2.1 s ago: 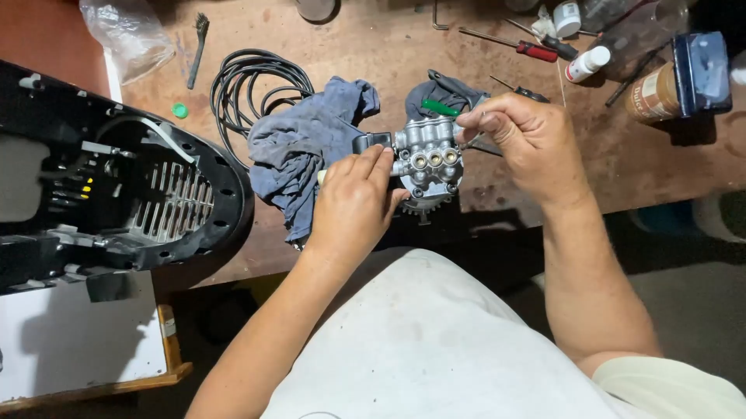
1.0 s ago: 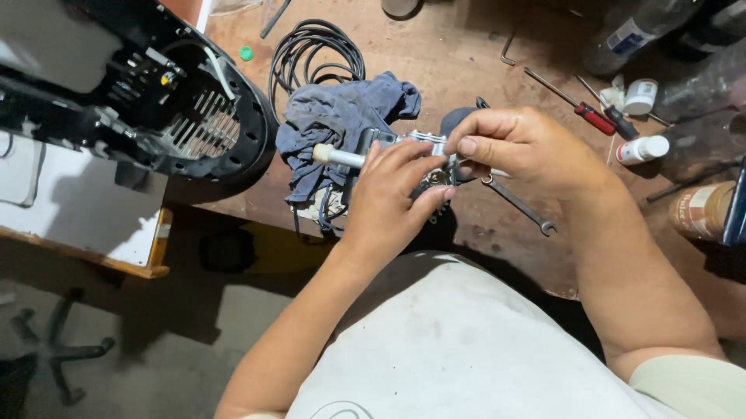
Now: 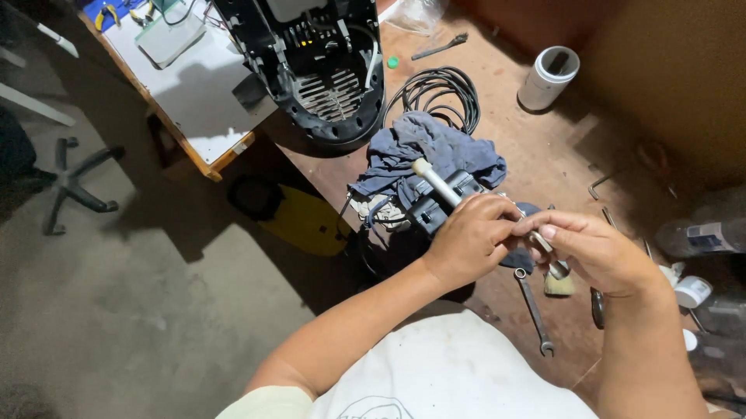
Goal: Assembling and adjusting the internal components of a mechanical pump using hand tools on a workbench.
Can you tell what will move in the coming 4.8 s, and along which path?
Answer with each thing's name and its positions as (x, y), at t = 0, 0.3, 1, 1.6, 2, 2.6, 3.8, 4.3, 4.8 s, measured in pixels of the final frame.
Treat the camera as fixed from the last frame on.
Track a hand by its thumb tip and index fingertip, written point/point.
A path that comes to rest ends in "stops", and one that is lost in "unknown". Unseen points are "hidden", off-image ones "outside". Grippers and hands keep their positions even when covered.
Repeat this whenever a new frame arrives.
metal hex key: (541, 241) (532, 235) (512, 222) (538, 233) (526, 235) (533, 238) (532, 236) (533, 238) (534, 241)
left hand: (511, 237)/(520, 232) (520, 235)/(506, 239) (519, 238)/(519, 228) (521, 241)/(520, 233) (516, 241)/(517, 234) (511, 240)/(520, 228) (491, 260)/(500, 207) (491, 262)/(501, 207) (472, 253)/(473, 225)
right hand: (544, 230)/(516, 235) (516, 217)/(538, 246) (516, 226)/(521, 241) (556, 227)/(515, 232) (555, 218)/(519, 234) (530, 253)/(521, 243) (530, 235)/(559, 238) (528, 233)/(547, 249) (545, 255)/(512, 246)

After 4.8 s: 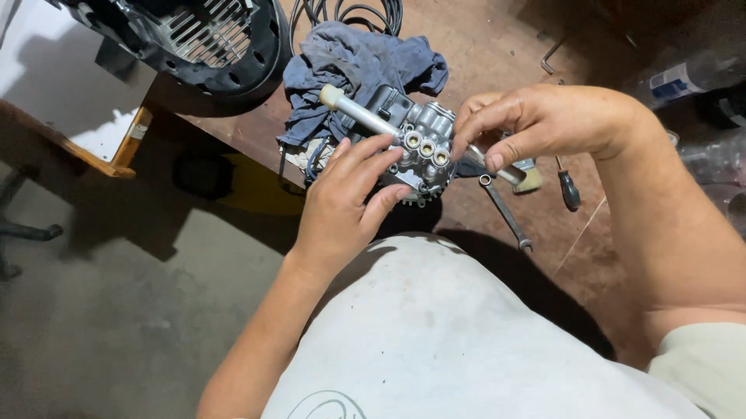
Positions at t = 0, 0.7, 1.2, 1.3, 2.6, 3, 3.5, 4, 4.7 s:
metal hex key: (474, 154) (466, 155) (462, 142) (464, 141) (428, 186) (425, 186) (426, 185) (423, 187) (444, 179)
left hand: (407, 188)/(400, 155) (385, 136)/(371, 108) (389, 135)/(376, 106) (389, 134)/(376, 106) (323, 156)/(330, 138) (333, 165)/(341, 151) (398, 182)/(409, 177) (410, 175)/(417, 167) (439, 174)/(423, 184)
right hand: (489, 168)/(452, 165) (458, 172)/(461, 159) (438, 144)/(457, 143) (439, 138)/(457, 142) (438, 186)/(441, 183) (429, 185)/(432, 185) (427, 179)/(427, 173) (425, 180)/(412, 176) (452, 182)/(434, 173)

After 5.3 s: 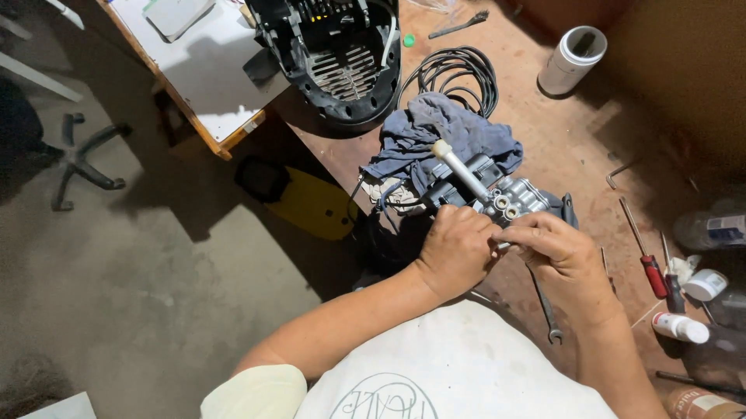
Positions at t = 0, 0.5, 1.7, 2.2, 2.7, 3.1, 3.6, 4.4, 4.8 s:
metal hex key: (502, 246) (510, 246) hidden (512, 241) (521, 243) (528, 245) (524, 252) stops
small dark grey rag: (552, 206) (552, 206) (552, 206) (552, 206) (552, 206) (552, 206) (552, 206) (542, 213) (598, 201)
left hand: (502, 240)/(489, 246) (494, 243)/(488, 245) (490, 243)/(490, 240) (492, 242)/(492, 240) (503, 242)/(490, 241) (487, 253)/(481, 240) (396, 178)/(399, 171) (375, 157)/(381, 148) (350, 157)/(358, 152)
right hand: (521, 244)/(498, 237) (518, 243)/(518, 212) (503, 222)/(513, 226) (525, 247)/(518, 222) (525, 232)/(546, 264) (521, 260)/(534, 237) (558, 298)/(561, 292) (530, 226)/(538, 223) (615, 225)/(609, 214)

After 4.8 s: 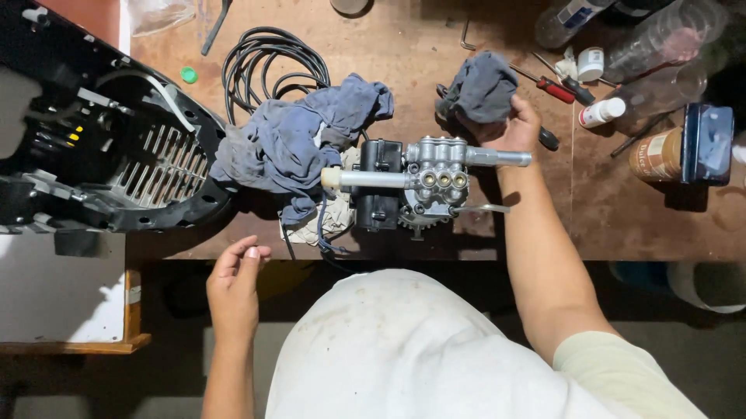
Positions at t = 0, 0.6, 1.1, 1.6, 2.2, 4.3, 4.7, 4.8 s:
metal hex key: (483, 208) hidden hidden (505, 195) hidden hidden hidden hidden
small dark grey rag: (481, 88) (573, 193) (486, 191) (545, 178) (494, 219) hidden (476, 238) (500, 238)
metal pump and motor assembly: (427, 182) (427, 182) (427, 182) (427, 182) (427, 182) (439, 167) (436, 177) (437, 174)
left hand: (253, 250)/(254, 237) (534, 173)/(552, 132) (476, 204)/(479, 192) (476, 212)/(489, 193) (459, 202)/(471, 185) (409, 168)/(383, 155) (402, 174)/(371, 161) (400, 177)/(368, 165)
right hand: (507, 91)/(495, 86) (545, 213)/(527, 126) (500, 196)/(491, 155) (549, 182)/(533, 145) (502, 234)/(472, 223) unknown

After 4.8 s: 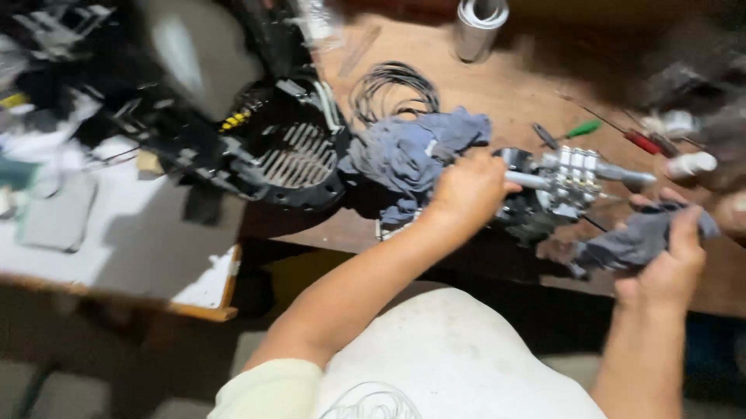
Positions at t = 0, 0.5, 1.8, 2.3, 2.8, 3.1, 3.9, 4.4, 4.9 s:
metal hex key: hidden hidden hidden (602, 191) (565, 180) (550, 181) (555, 182) (559, 199) (551, 186)
small dark grey rag: (639, 239) (606, 214) (610, 194) (692, 203) (670, 221) (660, 223) (670, 228) (670, 226) (678, 214)
left hand: (521, 188)/(492, 174) (519, 189)/(488, 174) (534, 178)/(509, 155) (602, 221)/(592, 211) (588, 192)/(584, 202) (566, 193)/(563, 197) (560, 195)/(566, 199) (557, 196)/(561, 199) (565, 188)/(561, 193)
right hand: (695, 210)/(672, 195) (600, 201)/(608, 171) (594, 190)/(596, 168) (723, 179)/(724, 158) (682, 198)/(679, 180) (676, 200)/(673, 181) (680, 205)/(677, 187) (678, 204)/(674, 186) (699, 188)/(690, 163)

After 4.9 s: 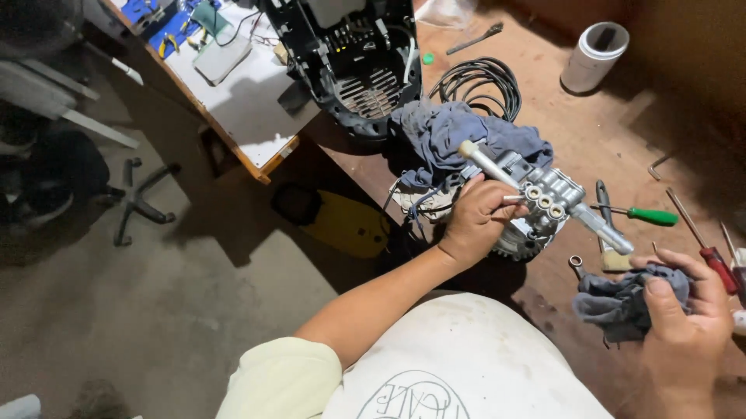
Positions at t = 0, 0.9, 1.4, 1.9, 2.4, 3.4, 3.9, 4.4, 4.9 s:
metal hex key: (513, 199) (517, 195) (524, 193) (522, 196) (519, 199) (554, 268) (538, 247) (542, 253) (538, 248)
small dark grey rag: (624, 300) (552, 171) (587, 210) (621, 248) (654, 285) (605, 246) hidden hidden hidden
metal pump and motor assembly: (536, 206) (536, 206) (536, 206) (536, 206) (536, 206) (536, 206) (534, 218) (539, 217) (542, 221)
left hand: (523, 206)/(519, 211) (520, 197)/(525, 198) (519, 212)/(520, 208) (522, 211)/(525, 209) (513, 203)/(522, 198) (504, 220)/(513, 208) (499, 196)/(511, 176) (504, 200)/(504, 178) (509, 209)/(516, 182)
right hand: (649, 277)/(662, 253) (543, 201)/(509, 183) (523, 206)/(543, 195) (522, 200)/(545, 219) (704, 243)/(696, 258) (556, 275)/(555, 256) (547, 245)/(545, 241) (545, 254)/(556, 263) (540, 254)/(528, 271)

